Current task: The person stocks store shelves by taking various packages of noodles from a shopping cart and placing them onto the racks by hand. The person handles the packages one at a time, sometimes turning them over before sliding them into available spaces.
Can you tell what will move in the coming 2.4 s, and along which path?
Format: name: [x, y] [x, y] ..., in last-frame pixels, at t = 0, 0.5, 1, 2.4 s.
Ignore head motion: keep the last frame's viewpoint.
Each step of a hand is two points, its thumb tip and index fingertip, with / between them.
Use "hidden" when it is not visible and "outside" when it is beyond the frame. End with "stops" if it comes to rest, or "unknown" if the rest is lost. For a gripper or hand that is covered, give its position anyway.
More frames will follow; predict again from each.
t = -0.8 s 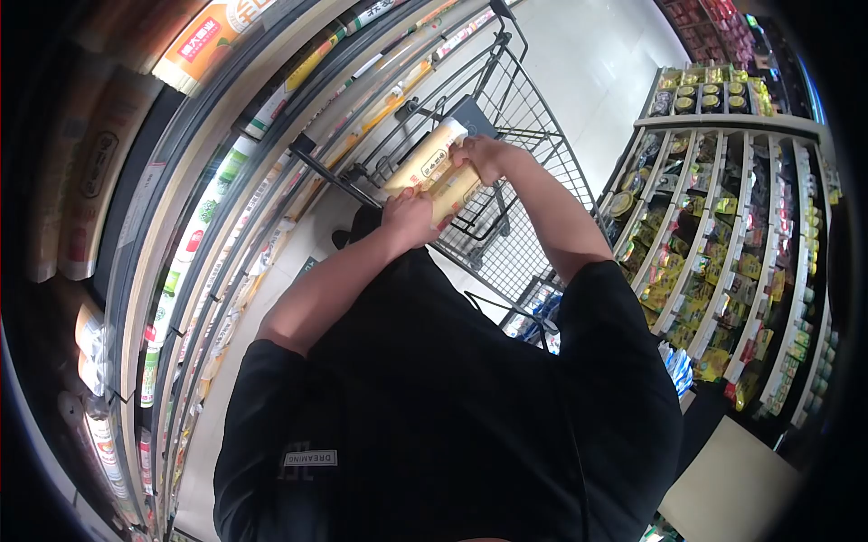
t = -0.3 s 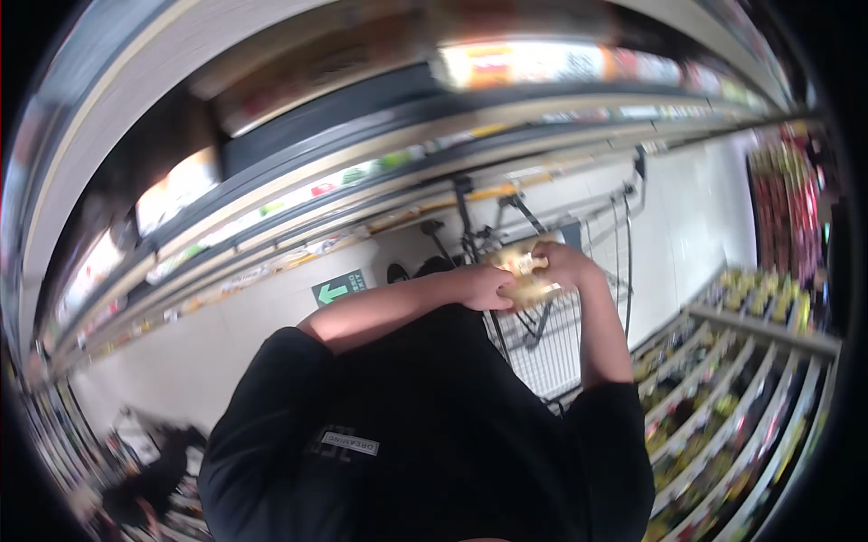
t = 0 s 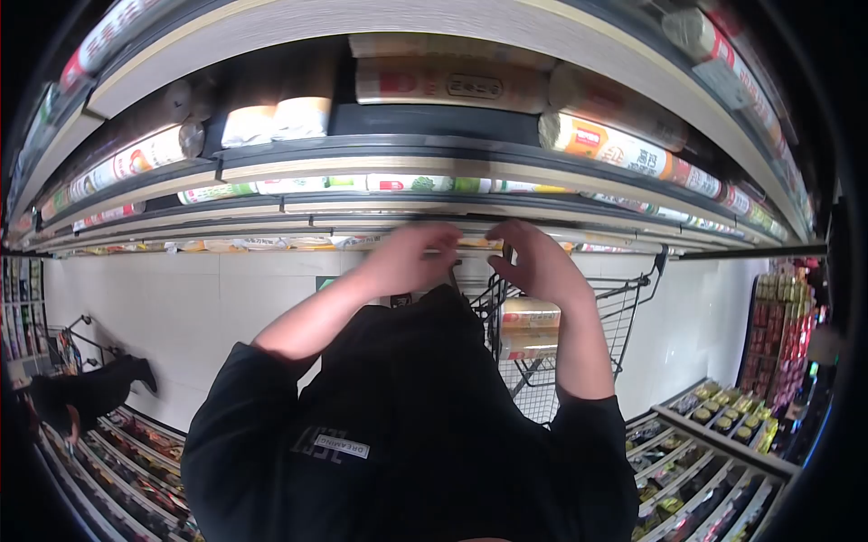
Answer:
yellow cylindrical noodle package: [452, 85] [434, 81] [429, 82] [511, 295]
left hand: [453, 259]/[458, 243] [376, 69]/[352, 43] [384, 74]/[355, 39] [493, 328]/[513, 275]
right hand: [499, 260]/[496, 238] [479, 69]/[491, 38] [489, 77]/[491, 48] [568, 316]/[565, 281]

